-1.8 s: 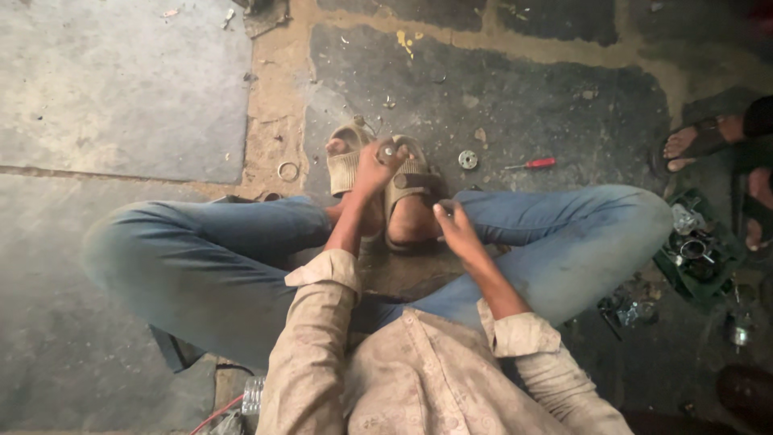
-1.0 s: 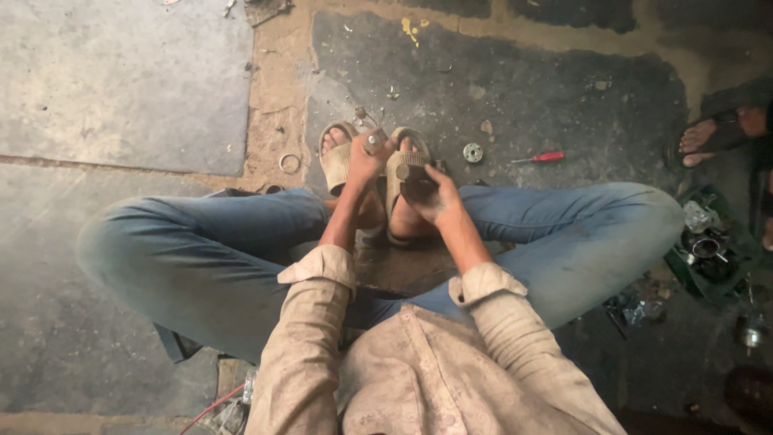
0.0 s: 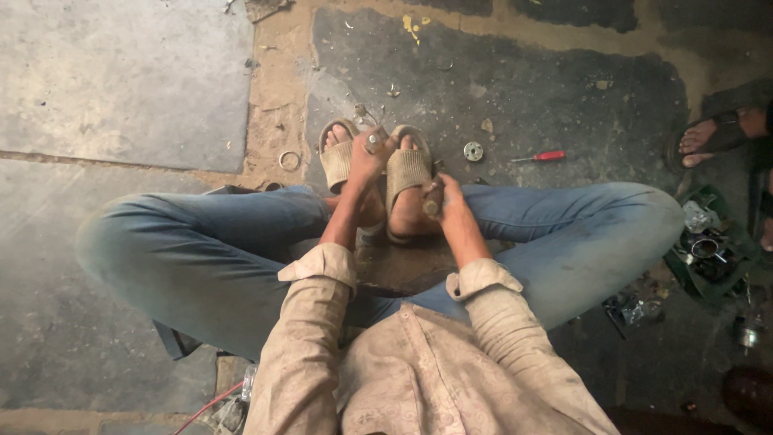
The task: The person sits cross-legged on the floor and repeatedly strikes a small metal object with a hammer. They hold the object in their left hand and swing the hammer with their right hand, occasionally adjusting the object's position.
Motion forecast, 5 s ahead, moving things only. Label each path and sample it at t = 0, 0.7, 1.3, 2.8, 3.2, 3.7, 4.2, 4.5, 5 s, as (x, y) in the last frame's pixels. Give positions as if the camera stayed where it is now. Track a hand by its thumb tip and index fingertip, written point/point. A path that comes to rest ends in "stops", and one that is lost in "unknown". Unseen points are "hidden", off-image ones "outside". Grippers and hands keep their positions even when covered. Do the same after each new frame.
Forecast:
hammer with dark handle: (432, 202) (540, 120) (470, 166) (465, 196) (452, 202) (454, 177) (464, 180) (464, 201) (452, 204)
brownish cylindrical metal part with shaft: (373, 143) (398, 146) (378, 134) (392, 134) (391, 136) (401, 141) (395, 139) (389, 132) (394, 136)
left hand: (394, 138)/(387, 145) (410, 142)/(409, 130) (399, 133)/(394, 136) (409, 135)/(404, 138) (407, 139)/(405, 141) (413, 143)/(411, 140) (407, 138)/(398, 134) (405, 132)/(398, 138) (409, 139)/(408, 140)
right hand: (433, 163)/(428, 171) (527, 183)/(515, 190) (467, 193)/(469, 213) (475, 210)/(468, 233) (459, 217)/(453, 233) (469, 203)/(467, 221) (462, 205)/(468, 218) (471, 217)/(468, 234) (459, 219)/(452, 229)

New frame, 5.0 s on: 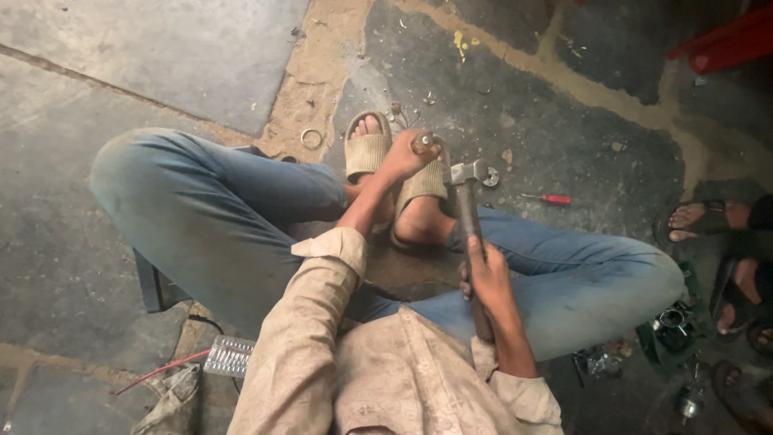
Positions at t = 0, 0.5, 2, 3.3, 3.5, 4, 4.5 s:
hammer with dark handle: (469, 222) (466, 223) (483, 229) (510, 227) (494, 232) (486, 232) (477, 231)
brownish cylindrical metal part with shaft: (424, 143) (427, 146) (426, 139) (460, 180) (439, 152) (427, 144) (427, 145)
left hand: (438, 150)/(436, 150) (440, 153)/(438, 150) (441, 143)/(432, 146) (459, 180)/(460, 162) (454, 155)/(449, 140) (444, 145)/(435, 136) (444, 147)/(435, 144)
right hand: (473, 238)/(461, 246) (471, 239)/(459, 246) (490, 243)/(476, 263) (518, 244)/(494, 264) (501, 246)/(481, 268) (494, 247)/(474, 269) (487, 247)/(470, 270)

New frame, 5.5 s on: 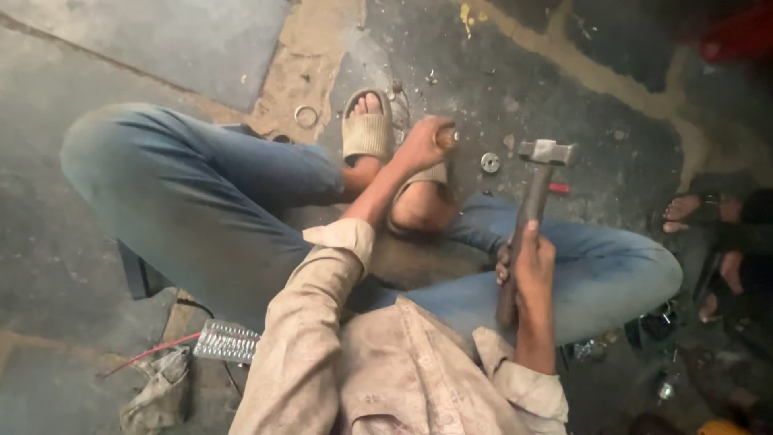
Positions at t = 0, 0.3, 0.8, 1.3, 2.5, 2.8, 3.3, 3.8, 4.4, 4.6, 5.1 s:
hammer with dark handle: (531, 208) (487, 224) (479, 220) (473, 218) (478, 214) (478, 214) (725, 299) (528, 188) (476, 207) (492, 192) (471, 190)
brownish cylindrical metal part with shaft: (447, 138) (419, 106) (426, 119) (429, 126) (416, 104) (424, 116) (446, 129) (426, 106) (427, 113) (436, 123) (455, 136)
left hand: (453, 134)/(451, 116) (443, 107)/(430, 116) (450, 120)/(434, 128) (447, 129)/(436, 128) (440, 105)/(425, 114) (445, 114)/(433, 119) (456, 131)/(453, 121) (441, 105)/(430, 104) (445, 114)/(432, 117) (454, 127)/(444, 122) (453, 145)/(463, 119)
right hand: (533, 226)/(509, 247) (494, 234)/(475, 257) (489, 234)/(470, 256) (483, 232)/(468, 253) (490, 227)/(468, 250) (490, 228)/(468, 250) (726, 291)/(641, 265) (537, 208)/(511, 230) (483, 222)/(466, 245) (499, 214)/(488, 236) (467, 215)/(467, 237)

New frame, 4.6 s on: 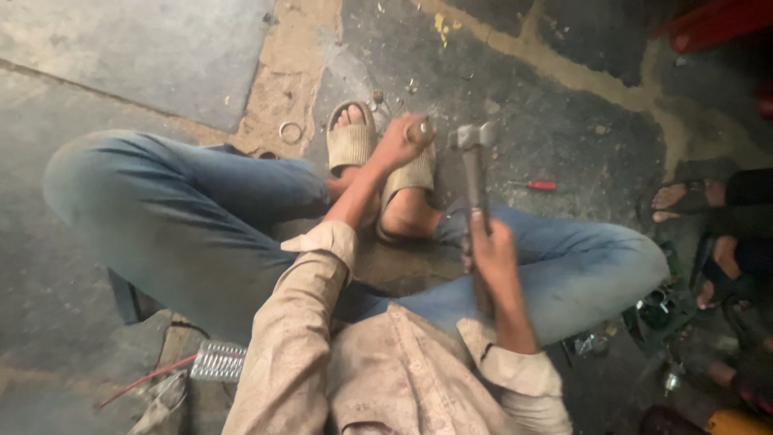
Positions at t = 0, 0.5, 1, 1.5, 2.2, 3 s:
hammer with dark handle: (476, 193) (454, 193) (454, 201) (457, 198) (497, 191) (446, 211)
brownish cylindrical metal part with shaft: (418, 130) (437, 141) (413, 116) (419, 129) (405, 106) (419, 121)
left hand: (435, 133)/(425, 128) (436, 150)/(444, 125) (433, 119)/(420, 103) (436, 128)/(426, 117) (423, 104)/(412, 88) (436, 119)/(424, 100)
right hand: (484, 214)/(476, 237) (453, 217)/(455, 239) (460, 218)/(450, 241) (467, 217)/(459, 239) (496, 213)/(479, 238) (456, 219)/(450, 242)

